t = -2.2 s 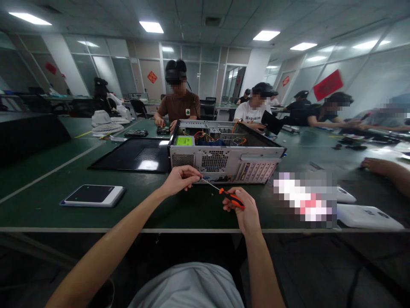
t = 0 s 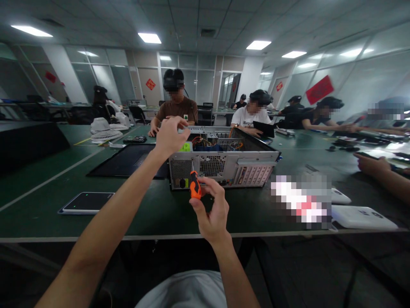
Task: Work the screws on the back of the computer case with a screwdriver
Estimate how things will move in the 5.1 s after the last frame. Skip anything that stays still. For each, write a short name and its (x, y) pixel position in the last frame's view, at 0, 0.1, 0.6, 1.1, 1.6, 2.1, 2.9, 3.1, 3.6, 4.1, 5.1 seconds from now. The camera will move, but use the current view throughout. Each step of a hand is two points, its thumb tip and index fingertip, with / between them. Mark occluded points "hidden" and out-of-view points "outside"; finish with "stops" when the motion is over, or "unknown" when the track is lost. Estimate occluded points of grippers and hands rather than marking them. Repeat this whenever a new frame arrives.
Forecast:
left hand: (186, 131)/(186, 128) (194, 138)/(190, 132) (198, 149)/(193, 144) stops
right hand: (192, 198)/(202, 179) (192, 200)/(203, 180) (196, 200)/(190, 182) (182, 199)/(186, 188) (197, 195)/(192, 180) (193, 193)/(188, 179) (190, 192)/(191, 180) (184, 193)/(193, 181) (185, 196)/(184, 182) (188, 195)/(195, 175) (187, 183)/(194, 198)

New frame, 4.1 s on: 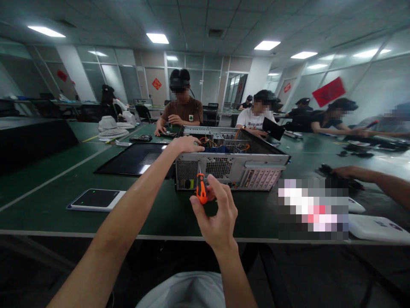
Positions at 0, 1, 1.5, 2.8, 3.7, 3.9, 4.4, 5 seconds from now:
orange and black screwdriver: (201, 180) (206, 180) (200, 176) (233, 215) (227, 212) (227, 207) (229, 198) (223, 194)
left hand: (204, 149)/(199, 145) (205, 150)/(200, 145) (204, 150)/(200, 145) (216, 198)/(216, 198) (218, 197)/(218, 198) (220, 191)/(217, 198) (221, 187)/(218, 189) (215, 179)/(212, 182)
right hand: (195, 198)/(203, 177) (195, 185)/(201, 201) (210, 179)/(187, 182) (228, 209)/(225, 199) (230, 211)/(222, 204) (228, 209)/(221, 202) (226, 206)/(229, 198) (228, 204)/(226, 200)

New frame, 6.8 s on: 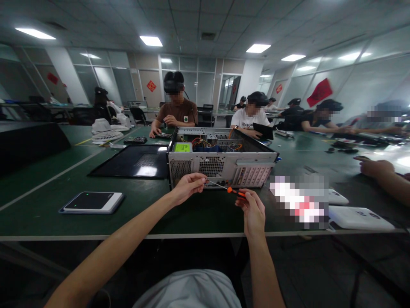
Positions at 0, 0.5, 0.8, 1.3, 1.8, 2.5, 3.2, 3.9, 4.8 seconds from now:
orange and black screwdriver: (232, 191) (232, 193) (220, 194) (167, 207) (168, 208) (167, 205) (168, 204) (166, 203) (165, 206)
left hand: (207, 181)/(206, 179) (208, 184)/(206, 183) (191, 187)/(194, 187) (167, 188)/(172, 188) (167, 188)/(176, 183) (154, 170)/(161, 160) (197, 147)/(190, 143) stops
right hand: (245, 192)/(240, 192) (245, 190)/(241, 194) (236, 190)/(230, 197) (151, 229)/(157, 217) (151, 228)/(156, 216) (153, 227)/(153, 214) (154, 227)/(151, 218) (157, 227)/(157, 216) (149, 228)/(159, 209)

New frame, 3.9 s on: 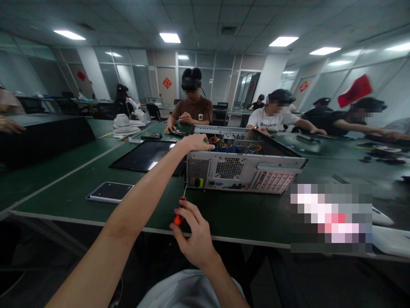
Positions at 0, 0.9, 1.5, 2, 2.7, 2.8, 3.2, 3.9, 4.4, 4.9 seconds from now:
right hand: (173, 224)/(173, 214) (165, 225)/(175, 207) (167, 220)/(173, 207) (168, 219)/(182, 208) (172, 218)/(174, 211) (166, 223)/(173, 209) (164, 225)/(170, 212) (171, 220)/(177, 213) (174, 220)/(180, 214) (180, 218)/(176, 213)

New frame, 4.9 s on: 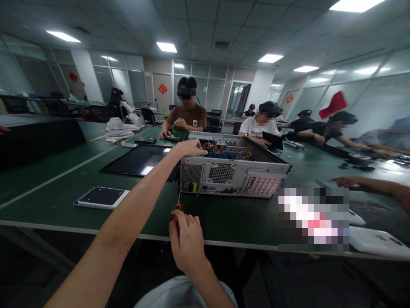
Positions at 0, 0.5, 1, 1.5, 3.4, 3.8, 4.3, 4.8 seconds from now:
orange and black screwdriver: (177, 209) (188, 186) (188, 182) (181, 180) (186, 183) (182, 184) stops
left hand: (207, 153)/(199, 148) (207, 154)/(199, 149) (207, 153)/(200, 148) (207, 149)/(201, 148) (196, 156)/(186, 141) (196, 156)/(189, 154) (193, 153)/(189, 159) (193, 154)/(192, 159)
right hand: (173, 223)/(170, 218) (190, 199)/(185, 194) (189, 192)/(185, 187) (165, 196)/(181, 187) (175, 200)/(176, 192) (169, 202)/(178, 191) (174, 204)/(175, 191) (168, 201)/(176, 188)

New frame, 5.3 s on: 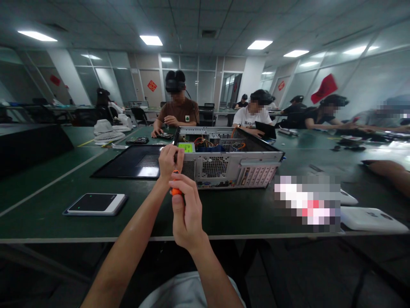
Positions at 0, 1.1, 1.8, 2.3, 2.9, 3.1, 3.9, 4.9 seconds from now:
orange and black screwdriver: (176, 179) (172, 181) (172, 182) (179, 185) (203, 199) (220, 196) (234, 193) (239, 192)
left hand: (181, 149)/(181, 156) (178, 149)/(181, 156) (179, 149)/(181, 156) (179, 142)/(178, 152) (168, 134)/(173, 150) (176, 155)/(178, 163) (221, 200)/(206, 204) (212, 201)/(211, 196)
right hand: (177, 197)/(168, 183) (158, 201)/(162, 189) (161, 205)/(156, 197) (173, 217)/(166, 206) (210, 216)/(203, 209) (231, 202)/(224, 198) (256, 193)/(249, 194) (262, 195)/(256, 194)

